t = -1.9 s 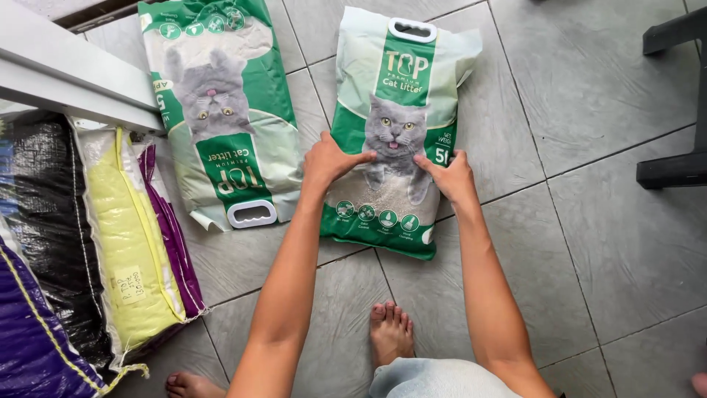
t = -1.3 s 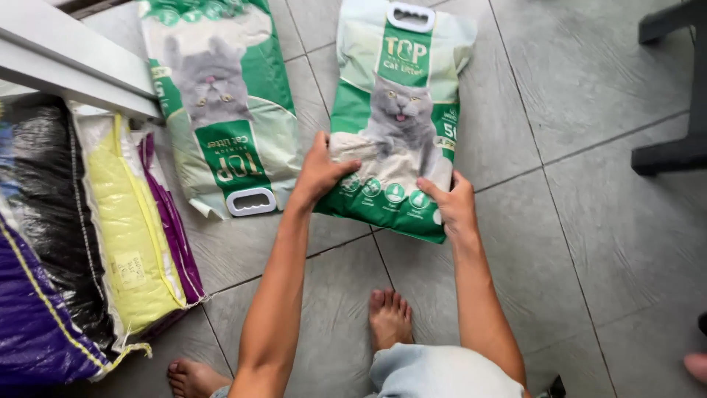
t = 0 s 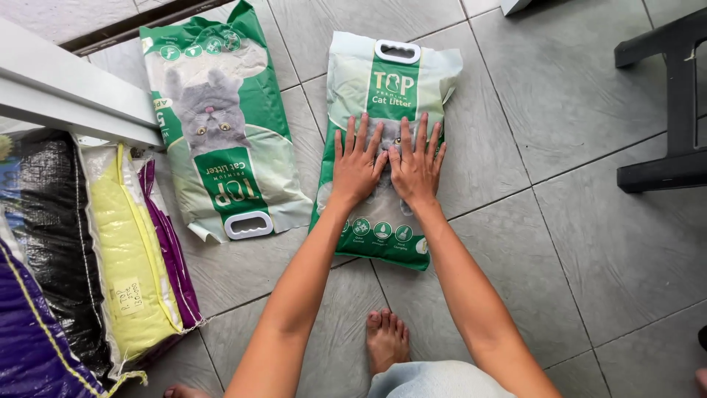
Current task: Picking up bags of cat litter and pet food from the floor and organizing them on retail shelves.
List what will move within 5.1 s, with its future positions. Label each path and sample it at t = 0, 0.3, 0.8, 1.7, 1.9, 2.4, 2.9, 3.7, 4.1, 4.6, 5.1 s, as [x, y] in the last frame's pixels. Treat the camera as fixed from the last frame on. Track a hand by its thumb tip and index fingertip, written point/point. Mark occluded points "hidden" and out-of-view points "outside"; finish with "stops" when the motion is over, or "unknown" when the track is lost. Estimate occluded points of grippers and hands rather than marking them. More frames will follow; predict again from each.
green TOP cat litter bag: [387, 149] [387, 148] [387, 149] [387, 152] [391, 155] [384, 168] [347, 187] outside hidden outside outside
left hand: [387, 152]/[383, 123] [393, 132]/[384, 114] [375, 129]/[377, 134] [364, 154]/[349, 156] [377, 156]/[361, 144] [375, 170]/[355, 148] [324, 204]/[300, 173] unknown
right hand: [391, 148]/[403, 118] [389, 151]/[394, 122] [384, 169]/[383, 142] [411, 148]/[425, 162] [411, 149]/[419, 151] [408, 169]/[428, 148] [383, 200]/[398, 165] unknown

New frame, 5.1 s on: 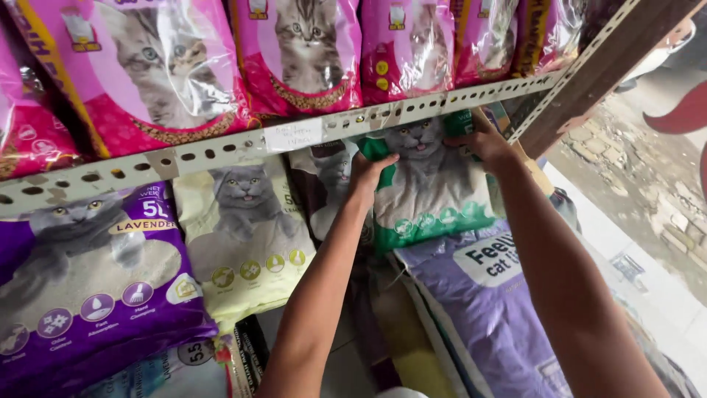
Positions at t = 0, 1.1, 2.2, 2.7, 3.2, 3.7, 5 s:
green TOP cat litter bag: [425, 177] [408, 168] [416, 170] [415, 169] [416, 168] [416, 165] [407, 161]
left hand: [399, 156]/[386, 153] [408, 183]/[384, 174] [380, 120]/[352, 125] [385, 131]/[361, 129] [379, 146]/[360, 138] [386, 164]/[378, 162] [376, 169]/[366, 163]
right hand: [445, 145]/[449, 115] [439, 183]/[453, 203] [457, 181]/[455, 206] [452, 186]/[460, 196] [449, 187]/[454, 198] [449, 194]/[452, 197] [462, 179]/[469, 181]

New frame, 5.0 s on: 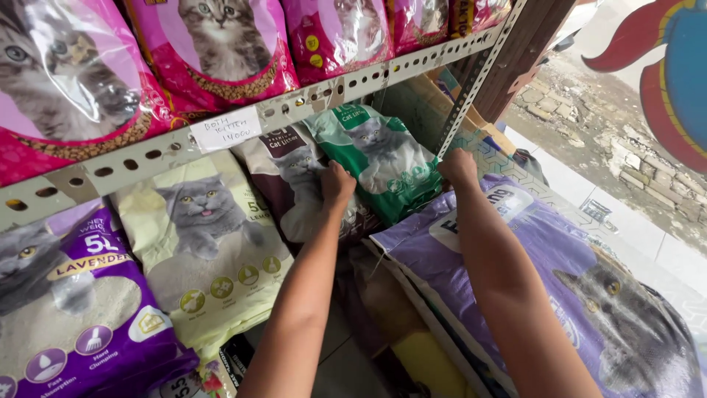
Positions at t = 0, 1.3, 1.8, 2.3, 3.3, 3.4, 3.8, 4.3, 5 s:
green TOP cat litter bag: [378, 158] [348, 130] stops
left hand: [346, 172]/[335, 167] outside outside/[543, 396] outside outside outside outside outside outside
right hand: [438, 167]/[445, 168] outside outside outside outside outside outside outside outside

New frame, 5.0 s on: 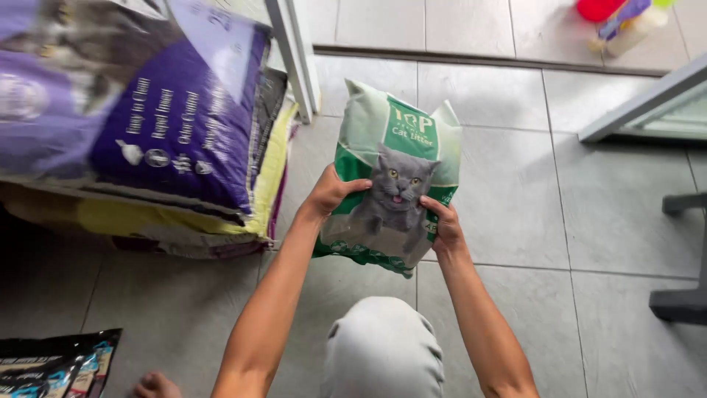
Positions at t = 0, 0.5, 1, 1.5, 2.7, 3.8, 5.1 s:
green TOP cat litter bag: [392, 182] [190, 62] outside outside outside outside outside
left hand: [381, 183]/[369, 173] [158, 38]/[150, 14] outside outside outside outside outside
right hand: [416, 196]/[420, 191] [237, 37]/[269, 23] outside outside outside outside outside

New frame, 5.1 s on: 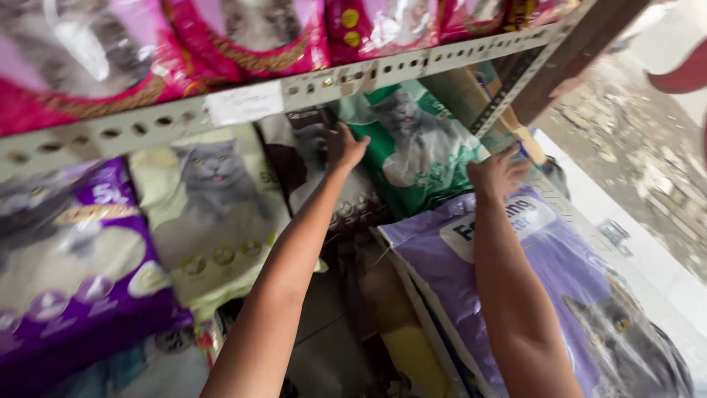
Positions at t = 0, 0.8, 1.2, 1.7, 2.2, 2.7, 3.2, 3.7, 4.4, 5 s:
blue Aromatic litter bag with white cat: outside outside outside outside outside outside [169, 379] [154, 378] outside outside
left hand: [367, 139]/[342, 127] [319, 200]/[313, 191] [156, 296]/[159, 282] outside outside outside outside outside outside outside
right hand: [471, 165]/[517, 150] [339, 172]/[354, 168] [179, 248]/[177, 244] [91, 367]/[106, 355] outside/[112, 394] outside/[137, 395] [291, 361]/[295, 352] [289, 370]/[295, 371] outside outside

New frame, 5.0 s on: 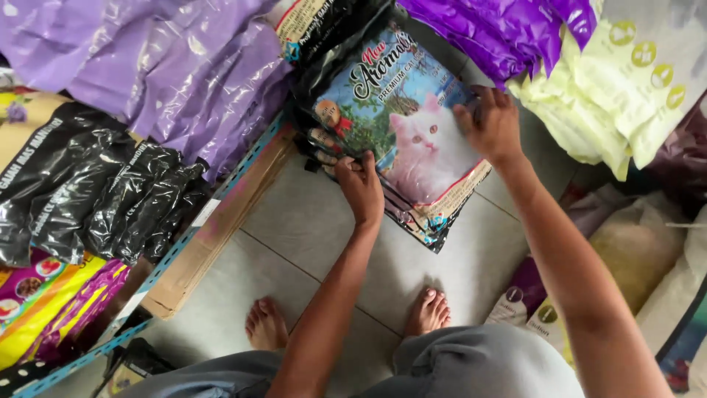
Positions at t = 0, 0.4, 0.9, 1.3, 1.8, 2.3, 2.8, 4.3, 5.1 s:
blue Aromatic litter bag with white cat: [400, 122] [408, 129] [415, 144] [414, 111] outside outside outside outside outside
left hand: [366, 153]/[356, 159] [383, 138]/[340, 155] [410, 149]/[354, 136] [390, 123]/[344, 103] [356, 28]/[344, 51] outside outside outside [333, 18]/outside
right hand: [457, 106]/[473, 88] [426, 89]/[446, 82] [465, 135]/[464, 104] [445, 122]/[472, 76] outside outside outside outside outside

